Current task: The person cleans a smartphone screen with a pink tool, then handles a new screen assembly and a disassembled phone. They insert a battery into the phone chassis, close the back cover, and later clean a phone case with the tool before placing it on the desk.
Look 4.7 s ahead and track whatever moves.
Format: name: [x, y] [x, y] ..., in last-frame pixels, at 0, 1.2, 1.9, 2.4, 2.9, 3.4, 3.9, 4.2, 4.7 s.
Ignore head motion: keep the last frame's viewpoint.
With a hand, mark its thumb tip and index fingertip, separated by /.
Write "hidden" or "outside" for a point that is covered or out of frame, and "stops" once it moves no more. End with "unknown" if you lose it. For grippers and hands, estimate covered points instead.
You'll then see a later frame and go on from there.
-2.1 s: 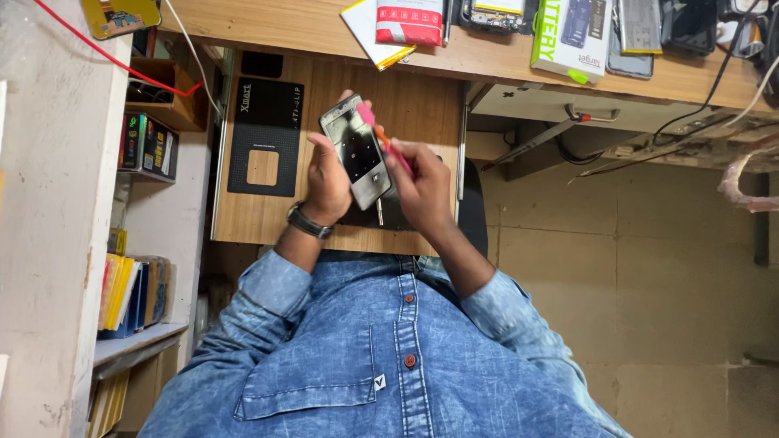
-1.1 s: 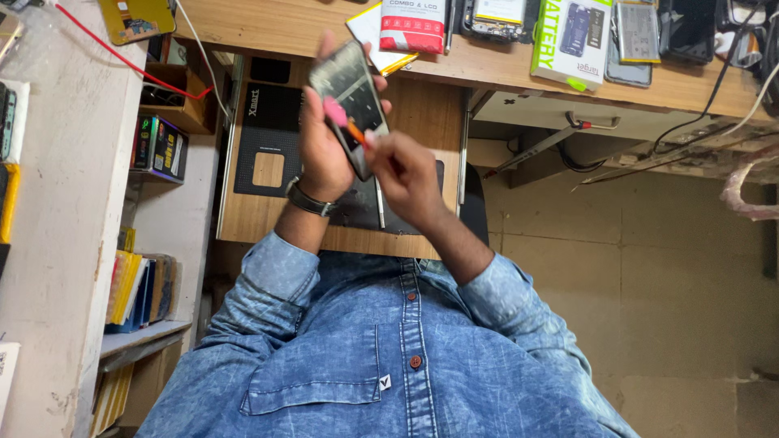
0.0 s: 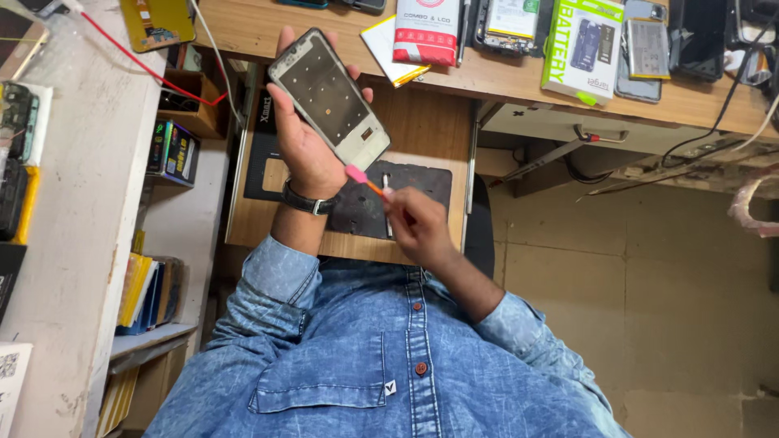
phone chassis: [329, 100] [338, 106] [373, 125] [344, 108] [384, 132] [380, 120] [327, 109] [338, 164] [363, 194]
pink and orange brush: [380, 193] [406, 182] [409, 111] [392, 199] [403, 117] [381, 131] [369, 185] [421, 179] [484, 201]
left hand: [265, 88]/[288, 36] [271, 91]/[299, 43] [308, 106]/[346, 64] [273, 94]/[304, 47] [331, 113]/[372, 67] [327, 103]/[358, 49] [269, 102]/[290, 42] [293, 141]/[304, 113] [367, 159]/[401, 123]
right hand: [384, 196]/[388, 194] [409, 192]/[410, 197] [420, 140]/[420, 130] [406, 193]/[406, 190] [402, 135]/[403, 132] [389, 153]/[389, 146] [374, 193]/[374, 189] [430, 200]/[422, 181] [371, 231]/[349, 172]

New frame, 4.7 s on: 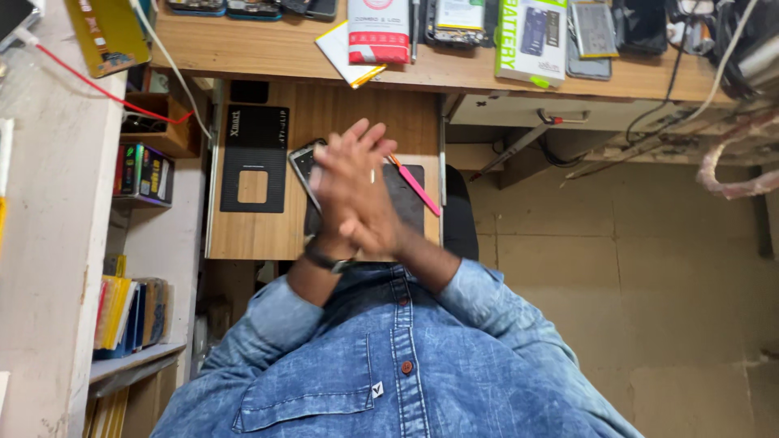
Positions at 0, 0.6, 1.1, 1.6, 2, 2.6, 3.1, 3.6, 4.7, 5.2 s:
white battery with yellow edges: [344, 56] [344, 56] [355, 49] [361, 87] [358, 125] [375, 168] [364, 181] stops
red and white LCD package: [379, 28] [379, 28] [379, 28] [379, 28] [379, 28] [379, 28] [379, 28] [379, 28] [379, 28] [376, 5]
left hand: [332, 157]/[365, 119] [354, 206]/[391, 149] [342, 103]/[345, 97] [315, 94]/[323, 71] [359, 130]/[361, 123] [331, 125]/[331, 126] [206, 83]/[209, 82] [92, 65]/[115, 38] [305, 87]/[312, 82] [352, 61]/[348, 37]
right hand: [339, 226]/[312, 170] [415, 132]/[403, 77] [370, 104]/[371, 63] [386, 82]/[389, 75] [362, 136]/[361, 123] [378, 170]/[383, 159] [375, 174]/[387, 162] [370, 168]/[381, 162] [371, 89]/[375, 67] [378, 49]/[405, 22]

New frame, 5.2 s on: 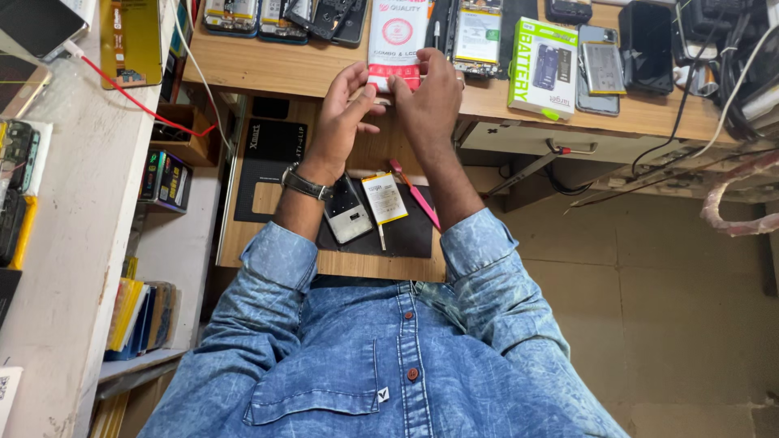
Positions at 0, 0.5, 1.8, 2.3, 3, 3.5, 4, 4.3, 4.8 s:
red and white LCD package: [397, 43] [329, 84] [262, 190] stops
left hand: [370, 89]/[366, 66] [386, 119]/[316, 61] [357, 196]/[331, 146] [394, 217]/[399, 192] [398, 196]/[359, 143] [380, 187]/[352, 132] [365, 201]/[366, 165] [411, 284]/[424, 215] [386, 258]/[399, 177]
right hand: [393, 78]/[420, 55] [368, 153]/[376, 128] [461, 146]/[447, 155] [427, 181]/[368, 169] [446, 171]/[386, 167] [441, 171]/[382, 176] [442, 168]/[384, 173] [450, 167]/[397, 171] [442, 166]/[392, 168]

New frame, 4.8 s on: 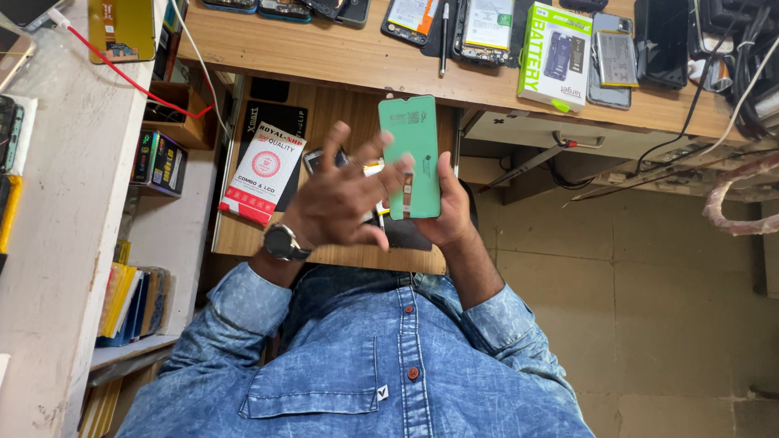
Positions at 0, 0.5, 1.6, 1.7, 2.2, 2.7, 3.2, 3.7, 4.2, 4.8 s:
phone chassis: [319, 164] [319, 164] [319, 164] [319, 164] [319, 164] [319, 164] [342, 187] [338, 188] [314, 150] [315, 141]
green-backed replacement screen: [410, 157] [405, 166] [410, 154] [416, 150] [422, 148] [424, 150] [427, 150] [437, 149] [425, 166] [427, 159]
left hand: [390, 246]/[406, 164] [389, 229]/[404, 140] [368, 217]/[363, 187] [391, 227]/[381, 181] [395, 217]/[398, 220] [363, 185]/[358, 171] [337, 186]/[308, 156] [323, 177]/[320, 164] [297, 157]/[280, 135] [307, 155]/[283, 131]
right hand: [450, 154]/[397, 154] [444, 156]/[390, 158] [452, 150]/[388, 158] [457, 148]/[390, 154] [469, 149]/[393, 157] [469, 150]/[401, 149] [470, 151]/[404, 148] [478, 154]/[415, 144] [404, 201]/[431, 141] [404, 200]/[432, 139]

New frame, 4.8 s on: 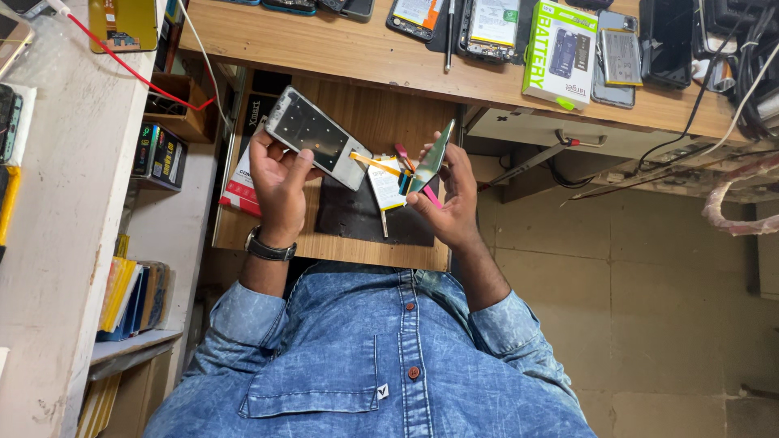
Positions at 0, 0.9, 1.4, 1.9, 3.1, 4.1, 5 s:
phone chassis: [319, 137] [363, 147] [368, 169] [379, 162] [384, 165] [350, 168] [372, 176]
green-backed replacement screen: [431, 158] [384, 163] [370, 169] [373, 162] [371, 172] hidden hidden
left hand: [309, 152]/[285, 127] [365, 180]/[366, 151] [357, 171]/[351, 146] [335, 163]/[332, 148] [328, 170]/[332, 163] [326, 161]/[372, 143] [356, 182]/[377, 158]
right hand: [407, 199]/[436, 138] [370, 200]/[398, 137] [370, 209]/[393, 141] [412, 169]/[416, 160] [423, 182]/[431, 167] [365, 198]/[378, 170] [376, 173]/[377, 152]

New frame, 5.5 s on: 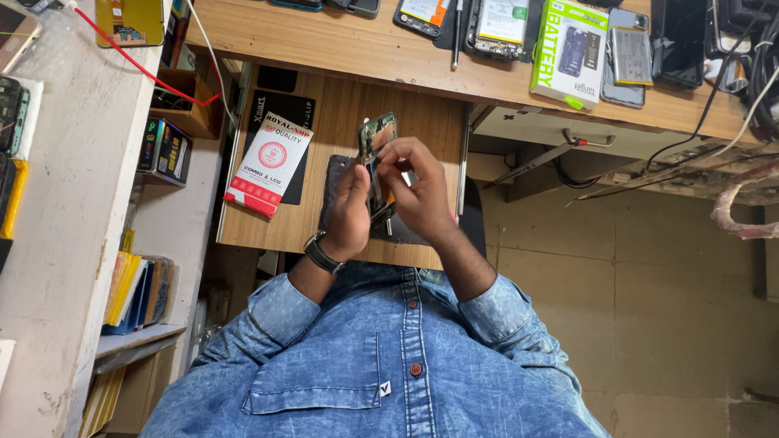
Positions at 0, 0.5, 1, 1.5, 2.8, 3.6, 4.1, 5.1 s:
phone chassis: [376, 168] [372, 166] [373, 164] [375, 164] [371, 168] [381, 179] [379, 183] [378, 188]
green-backed replacement screen: hidden hidden hidden hidden [373, 169] [383, 183] [381, 186] [378, 190]
left hand: [358, 168]/[384, 160] [347, 146]/[377, 153] [349, 150]/[388, 148] [351, 154]/[383, 153] [381, 163]/[338, 115] [382, 162]/[372, 134] [383, 158]/[374, 138] [377, 159]/[380, 152]
right hand: [384, 166]/[388, 162] [376, 180]/[380, 146] [371, 180]/[372, 176] [371, 178]/[372, 176] [394, 199]/[392, 179] [400, 204]/[393, 188] [395, 206]/[388, 193] [396, 209]/[388, 191]

